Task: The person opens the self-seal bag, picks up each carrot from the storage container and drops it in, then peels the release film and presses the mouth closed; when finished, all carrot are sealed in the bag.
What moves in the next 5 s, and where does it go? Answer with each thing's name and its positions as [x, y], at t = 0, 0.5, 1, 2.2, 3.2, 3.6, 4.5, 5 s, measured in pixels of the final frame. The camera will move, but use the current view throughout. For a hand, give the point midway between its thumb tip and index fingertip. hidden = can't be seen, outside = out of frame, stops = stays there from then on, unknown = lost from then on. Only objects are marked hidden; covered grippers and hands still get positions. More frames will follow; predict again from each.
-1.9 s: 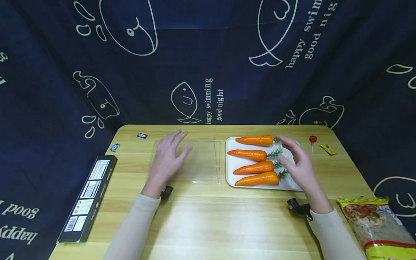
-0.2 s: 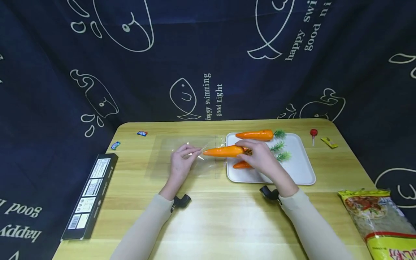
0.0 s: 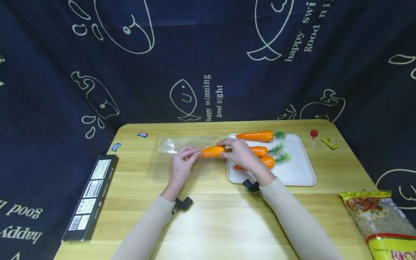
orange carrot with green top: [212, 152] [202, 156] [199, 154] [199, 154] [199, 154] [199, 154] [200, 155] [229, 178]
orange carrot with green top: [261, 163] [261, 163] [258, 163] [201, 163] [198, 168] [198, 168] [211, 158] [239, 173]
clear self-seal plastic bag: [187, 158] [186, 158] [187, 158] [186, 158] [188, 157] [193, 161] [207, 144] [222, 157]
left hand: [204, 152] [205, 153] [204, 153] [205, 152] [205, 148] [215, 134] [194, 111] [195, 139]
right hand: [221, 150] [207, 153] [269, 154] [211, 161] [217, 169] [217, 171] [232, 150] [258, 150]

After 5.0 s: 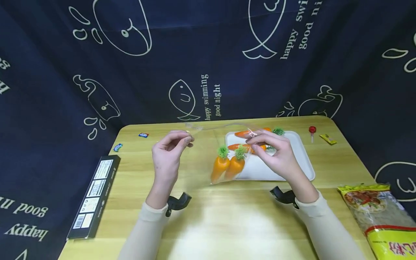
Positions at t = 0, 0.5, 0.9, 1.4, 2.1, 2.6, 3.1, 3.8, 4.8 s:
orange carrot with green top: [219, 168] [216, 165] [218, 163] [214, 167] [213, 163] [214, 161] [221, 162] [221, 159] [220, 155]
orange carrot with green top: [235, 168] [232, 165] [230, 167] [226, 173] [226, 170] [229, 164] [235, 164] [233, 161] [232, 160]
thin release film strip: hidden hidden hidden hidden hidden [213, 126] [256, 113] [322, 120] [287, 148]
left hand: [192, 137] [193, 124] [202, 125] [204, 128] [207, 131] [206, 131] [197, 127] [191, 124] [192, 123]
right hand: [253, 146] [257, 134] [228, 127] [203, 125] [211, 130] [221, 121] [276, 105] [339, 115] [299, 111]

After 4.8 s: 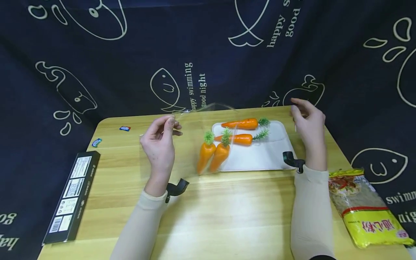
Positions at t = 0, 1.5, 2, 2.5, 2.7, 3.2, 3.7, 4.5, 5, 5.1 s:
clear self-seal plastic bag: [203, 141] [198, 138] [204, 147] [207, 153] [205, 151] [203, 150] [205, 151] [207, 154] [207, 152] [204, 151]
left hand: [176, 118] [177, 113] [183, 121] [186, 129] [184, 131] [186, 126] [199, 129] [206, 130] [198, 130] [196, 130]
right hand: [286, 103] [230, 117] [237, 117] [242, 127] [243, 127] [235, 128] [236, 122] [218, 135] [230, 132] [231, 132]

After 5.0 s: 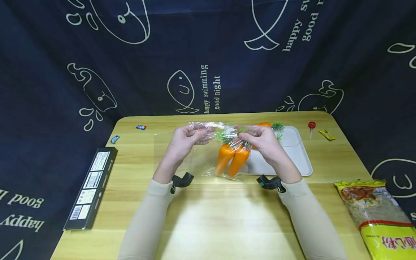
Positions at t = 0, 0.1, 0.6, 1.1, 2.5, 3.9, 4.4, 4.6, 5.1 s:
orange carrot with green top: [224, 158] [221, 157] [211, 189] [202, 212] stops
orange carrot with green top: [239, 160] [235, 159] [228, 190] [216, 213] stops
orange carrot with green top: [250, 140] [250, 140] [250, 140] [250, 140] [249, 140] [205, 139] [196, 156] stops
clear self-seal plastic bag: [220, 152] [217, 151] [208, 181] [198, 206] stops
clear self-seal plastic bag: [164, 150] [164, 150] [164, 150] [164, 150] [184, 144] [193, 137] [193, 146] stops
left hand: [212, 130] [210, 130] [192, 148] [186, 174] [212, 144] [203, 137] stops
right hand: [243, 133] [243, 134] [231, 152] [222, 173] [267, 141] [219, 139] [208, 152] [230, 134] [271, 123]

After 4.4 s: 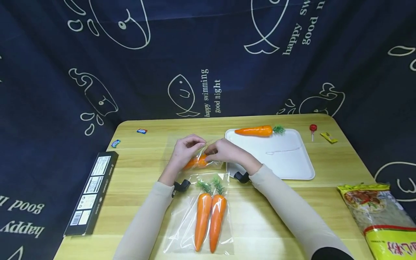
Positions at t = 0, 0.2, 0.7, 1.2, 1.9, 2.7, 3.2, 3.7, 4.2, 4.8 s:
orange carrot with green top: [197, 162] [197, 161] [197, 161] [197, 161] [197, 161] [197, 161] [197, 161] [197, 161] [204, 156] [235, 149]
orange carrot with green top: [257, 131] [257, 131] [256, 131] [253, 128] [208, 148] [201, 151] [201, 151] [201, 151] [197, 145] [220, 147]
clear self-seal plastic bag: [194, 152] [196, 153] [198, 152] [197, 152] [195, 153] [196, 154] [197, 155] [200, 157] [205, 143] [220, 143]
left hand: [208, 143] [206, 142] [206, 141] [205, 141] [207, 142] [208, 142] [209, 137] [221, 138] [203, 113] [189, 114]
right hand: [209, 156] [231, 138] [272, 126] [268, 128] [217, 145] [226, 144] [217, 166] [217, 170] [228, 146] [256, 122]

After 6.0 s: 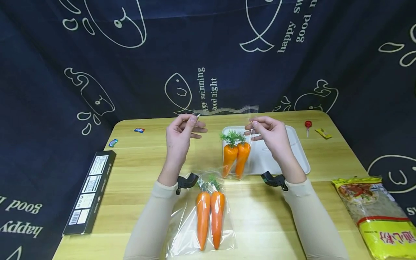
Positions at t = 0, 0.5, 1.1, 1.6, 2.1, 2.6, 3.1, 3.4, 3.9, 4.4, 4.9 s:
orange carrot with green top: [242, 158] [239, 158] [235, 169] [237, 167] [239, 160] [240, 156] [239, 157] [232, 156] stops
orange carrot with green top: [229, 158] [228, 159] [225, 166] [227, 162] [228, 160] [229, 159] [227, 160] [222, 159] stops
thin release film strip: hidden hidden hidden hidden [218, 116] [267, 107] [301, 114] [291, 137] [292, 148] hidden hidden
left hand: [201, 117] [207, 119] [208, 121] [210, 123] [207, 122] [200, 118] [196, 117] [198, 118] [199, 118] [204, 120] [206, 123]
right hand: [254, 121] [256, 113] [208, 118] [214, 120] [236, 111] [296, 103] [335, 111] [300, 127] [312, 123] [310, 95] [236, 119]

